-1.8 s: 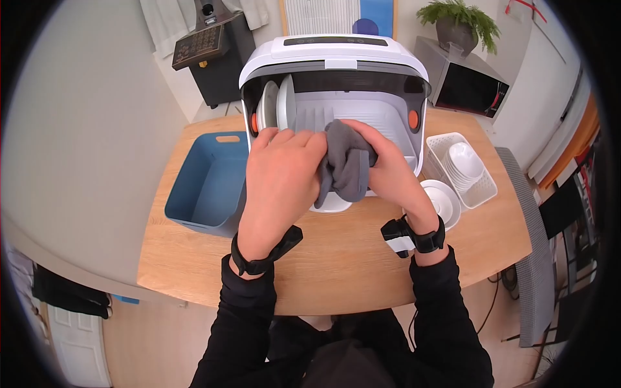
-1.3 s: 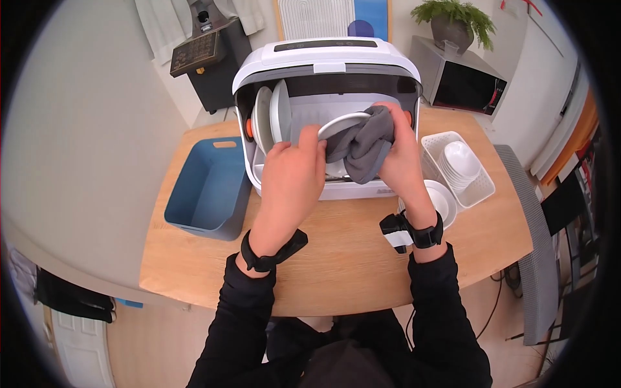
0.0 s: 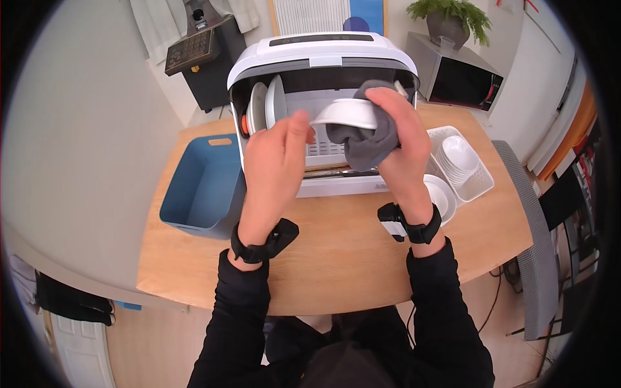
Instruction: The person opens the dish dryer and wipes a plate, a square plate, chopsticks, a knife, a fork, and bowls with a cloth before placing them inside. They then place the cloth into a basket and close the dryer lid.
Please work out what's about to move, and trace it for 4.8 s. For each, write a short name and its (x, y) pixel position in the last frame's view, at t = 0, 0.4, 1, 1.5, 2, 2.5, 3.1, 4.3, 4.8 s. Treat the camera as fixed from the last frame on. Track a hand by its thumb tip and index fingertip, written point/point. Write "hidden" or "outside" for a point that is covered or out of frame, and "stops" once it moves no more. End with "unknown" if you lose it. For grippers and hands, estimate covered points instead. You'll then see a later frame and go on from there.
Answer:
grey cloth: (367, 136) (348, 137) (381, 111) (367, 111) (359, 123) (367, 172) (487, 178) (493, 182) (507, 187)
small white bowl: (343, 118) (302, 123) (352, 132) (337, 119) (317, 130) (347, 140) (366, 117) (368, 116) (376, 114)
left hand: (306, 118)/(305, 130) (272, 105)/(288, 113) (341, 144)/(340, 133) (338, 149)/(339, 131) (294, 123)/(292, 143) (329, 128)/(323, 139) (351, 110)/(352, 116) (355, 112)/(346, 104) (453, 144)/(438, 135)
right hand: (362, 127)/(368, 95) (354, 150)/(320, 125) (364, 117)/(366, 85) (361, 118)/(351, 106) (364, 129)/(384, 94) (386, 159)/(369, 143) (497, 186)/(498, 162) (500, 190)/(502, 168) (511, 195)/(519, 170)

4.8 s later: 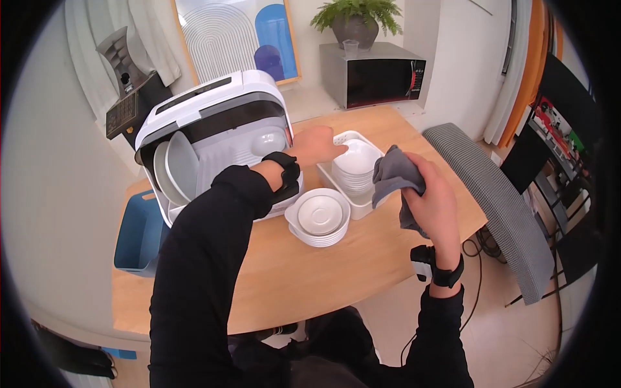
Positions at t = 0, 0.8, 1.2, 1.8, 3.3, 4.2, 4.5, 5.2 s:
grey cloth: (397, 178) (413, 184) (306, 154) (207, 181) (204, 181) (203, 170) (219, 161) (196, 203)
small white bowl: (356, 157) (351, 150) (232, 185) (179, 206) (167, 195) (168, 216) (159, 186) (144, 191)
left hand: (340, 150)/(326, 145) (332, 140)/(326, 136) (226, 163)/(227, 148) (175, 182)/(174, 171) (179, 188)/(173, 176) (179, 189)/(174, 183) (171, 178)/(166, 173) (167, 180)/(166, 172)
right hand: (408, 185)/(409, 155) (425, 192)/(428, 157) (316, 166)/(314, 121) (208, 184)/(205, 152) (205, 181)/(196, 155) (184, 177)/(185, 163) (202, 162)/(231, 119) (207, 198)/(187, 194)

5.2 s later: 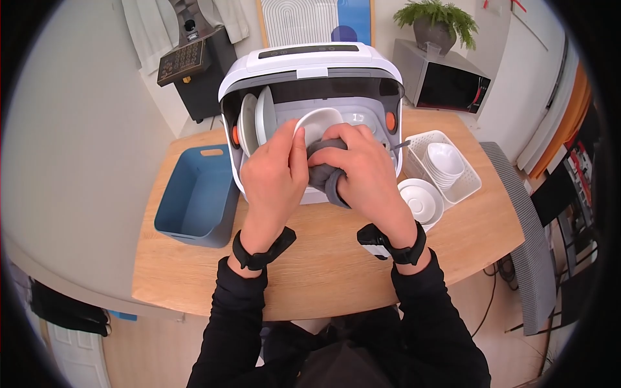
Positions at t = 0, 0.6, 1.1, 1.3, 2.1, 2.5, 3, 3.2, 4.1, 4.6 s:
grey cloth: (326, 168) (341, 173) (470, 181) (479, 183) (476, 189) (473, 189) (480, 190) (487, 187) (497, 190) (379, 140)
small white bowl: (318, 136) (324, 149) (355, 116) stops
small white bowl: (444, 158) (444, 158) (444, 158) (444, 158) (444, 158) (444, 158) (444, 158) (444, 158) (459, 145) (326, 160)
left hand: (301, 133)/(300, 123) (308, 135)/(305, 134) (337, 111)/(337, 117) (340, 114)/(341, 122) (336, 120)/(331, 116) (338, 119)/(338, 110) (354, 112)/(355, 109) (421, 140)/(417, 135) (446, 133)/(438, 127) (302, 148)/(296, 142)
right hand: (339, 165)/(319, 155) (357, 168)/(338, 161) (482, 184)/(476, 161) (490, 188)/(485, 165) (486, 194)/(483, 172) (481, 195)/(479, 173) (487, 195)/(487, 174) (494, 195)/(495, 171) (500, 195)/(506, 173) (380, 140)/(386, 112)

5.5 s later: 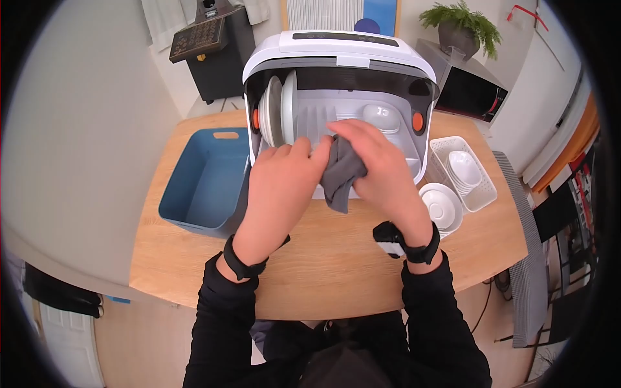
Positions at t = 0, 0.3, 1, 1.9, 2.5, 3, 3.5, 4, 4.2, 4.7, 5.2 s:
grey cloth: (341, 172) (352, 162) (368, 154) (367, 148) (363, 144) (383, 132) (400, 119) (376, 119) (369, 126) (366, 135) (381, 209)
small white bowl: (320, 175) (334, 156) (347, 133) (341, 132) (325, 120) (326, 115) (351, 117) (345, 131) (343, 140) (331, 149) (379, 168)
left hand: (307, 162)/(319, 141) (316, 148)/(323, 135) (313, 151)/(320, 127) (305, 147)/(318, 119) (297, 119)/(309, 127) (318, 137)/(316, 128) (338, 165)/(346, 151) (328, 164)/(337, 153) (319, 135)/(310, 121) (305, 125)/(318, 117) (360, 157)/(363, 148)
right hand: (357, 162)/(340, 120) (355, 158)/(350, 122) (369, 148)/(369, 116) (369, 144)/(367, 116) (372, 146)/(351, 119) (382, 139)/(400, 88) (377, 115)/(360, 98) (366, 126)/(362, 106) (359, 134)/(358, 113) (370, 144)/(394, 112) (402, 208)/(383, 192)

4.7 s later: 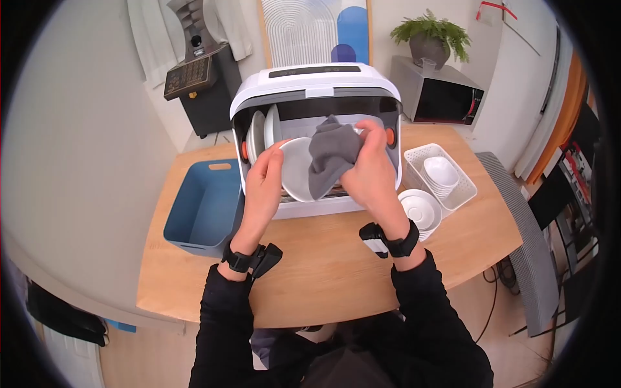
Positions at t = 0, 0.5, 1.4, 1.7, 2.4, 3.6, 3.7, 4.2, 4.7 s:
grey cloth: (333, 153) (351, 214) (448, 191) (450, 190) (450, 190) (451, 191) (452, 190) (467, 181) (379, 151)
small white bowl: (304, 169) (346, 180) (356, 131) (357, 135) stops
small white bowl: (441, 171) (441, 171) (441, 171) (441, 171) (441, 171) (441, 171) (441, 171) (445, 161) (334, 187)
left hand: (281, 151)/(292, 143) (327, 172)/(331, 164) (340, 119)/(341, 123) (344, 122)/(344, 125) (340, 129)/(337, 123) (432, 161)/(426, 156) (429, 163)/(423, 157) (431, 153)/(423, 147) (316, 174)/(314, 165)
right hand: (336, 161)/(354, 131) (371, 211)/(351, 199) (459, 188)/(453, 171) (460, 188)/(454, 171) (459, 188)/(455, 169) (460, 190)/(457, 170) (461, 190)/(458, 170) (475, 183)/(475, 157) (396, 164)/(390, 123)

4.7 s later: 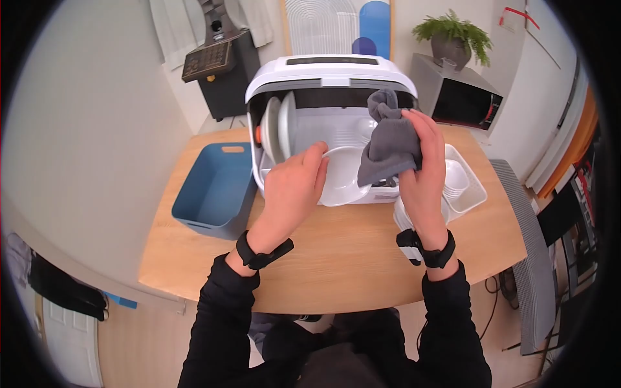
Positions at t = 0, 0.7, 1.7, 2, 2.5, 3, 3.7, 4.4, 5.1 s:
grey cloth: (390, 144) (320, 162) (349, 139) (314, 166) (314, 162) (345, 143) (339, 146) (308, 166) (361, 153)
small white bowl: (343, 176) (311, 186) (321, 152) (315, 181) (318, 166) (321, 150) (316, 148) (318, 143) (320, 138)
left hand: (326, 162)/(324, 152) (295, 164)/(293, 162) (304, 158)/(303, 148) (306, 166)/(308, 156) (305, 166)/(306, 159) (312, 165)/(309, 161) (297, 146)/(309, 166) (304, 157)/(310, 153) (313, 167)/(318, 162)
right hand: (406, 159)/(402, 116) (330, 171)/(328, 140) (343, 151)/(350, 116) (333, 167)/(315, 145) (336, 161)/(323, 140) (348, 151)/(346, 124) (345, 156)/(344, 136) (313, 184)/(305, 156) (363, 138)/(344, 125)

